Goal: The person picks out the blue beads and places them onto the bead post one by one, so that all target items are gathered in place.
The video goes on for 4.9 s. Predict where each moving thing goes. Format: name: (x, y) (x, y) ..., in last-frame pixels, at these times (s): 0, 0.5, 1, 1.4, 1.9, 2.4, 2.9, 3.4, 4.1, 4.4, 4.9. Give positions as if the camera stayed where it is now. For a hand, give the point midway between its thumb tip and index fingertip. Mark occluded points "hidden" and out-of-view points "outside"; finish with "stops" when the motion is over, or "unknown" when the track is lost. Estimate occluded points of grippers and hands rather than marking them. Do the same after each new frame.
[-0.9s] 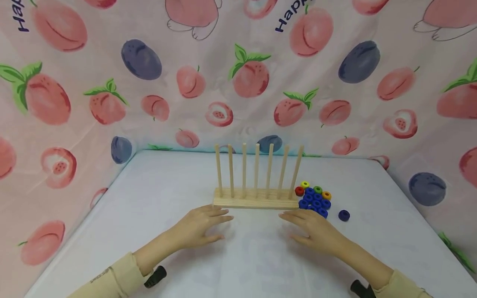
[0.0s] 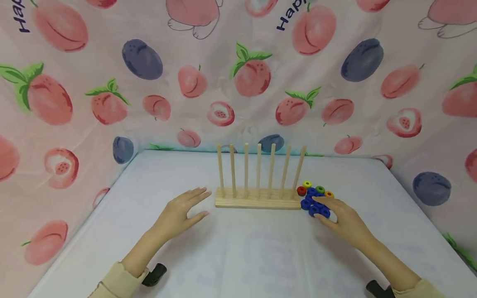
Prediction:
left hand: (211, 203) (205, 196) (210, 194) (214, 192) (221, 193) (221, 196) stops
right hand: (315, 208) (322, 207) (326, 208) (325, 208) (326, 210) (326, 212) (326, 214) (326, 215) (326, 217) (326, 213) (323, 206)

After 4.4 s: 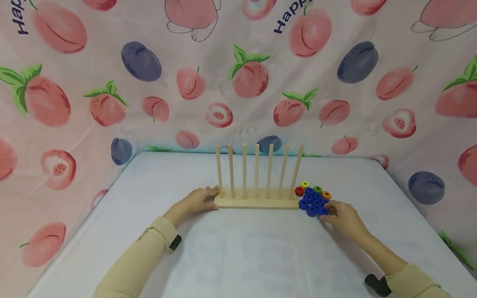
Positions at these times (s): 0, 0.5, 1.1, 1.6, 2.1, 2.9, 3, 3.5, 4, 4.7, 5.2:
blue ring bead: (323, 211) (319, 204) (309, 209) (298, 210) (285, 208) (265, 203) (261, 201) (254, 196) (244, 183) (231, 171) (228, 156)
right hand: (323, 213) (320, 205) (309, 209) (298, 210) (286, 208) (266, 204) (262, 202) (255, 197) (246, 185) (234, 172) (230, 158)

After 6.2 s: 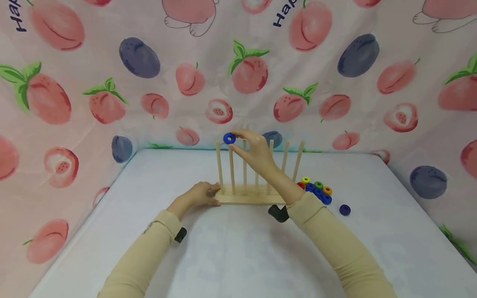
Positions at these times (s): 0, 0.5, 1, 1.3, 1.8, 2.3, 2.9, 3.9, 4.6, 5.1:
blue ring bead: (230, 138) (231, 136) (230, 138) (230, 140) (233, 192) stops
right hand: (231, 140) (232, 136) (231, 138) (231, 140) (231, 144) (232, 143) (233, 139) (240, 147) (267, 161) (280, 173)

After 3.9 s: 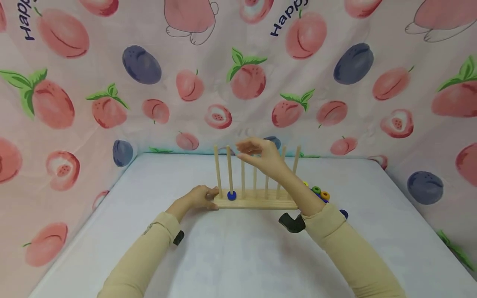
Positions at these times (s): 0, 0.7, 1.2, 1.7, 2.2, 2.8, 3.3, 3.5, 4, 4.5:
right hand: (238, 151) (265, 165) (277, 176) (291, 187) (304, 193) (308, 201) (312, 208) (311, 209) (310, 210) (308, 214)

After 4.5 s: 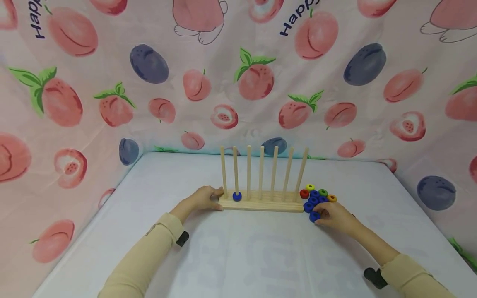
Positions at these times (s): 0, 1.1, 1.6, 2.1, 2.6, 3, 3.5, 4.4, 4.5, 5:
blue ring bead: (315, 217) (303, 210) (290, 208) (279, 207) (264, 201) (254, 199) (246, 191) (237, 173) (237, 171) (234, 160)
right hand: (315, 217) (303, 211) (291, 208) (278, 206) (263, 201) (254, 198) (245, 190) (238, 174) (238, 172) (235, 162)

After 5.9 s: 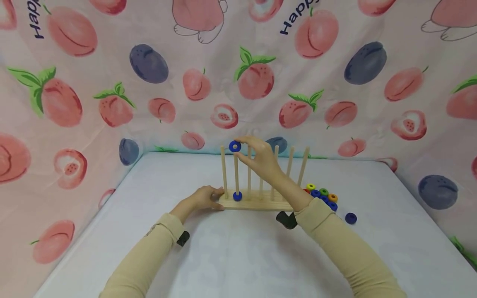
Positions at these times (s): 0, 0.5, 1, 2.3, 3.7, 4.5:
blue ring bead: (235, 147) (236, 145) (235, 144) (238, 192) stops
right hand: (236, 147) (237, 145) (236, 144) (238, 144) (275, 165) (305, 180)

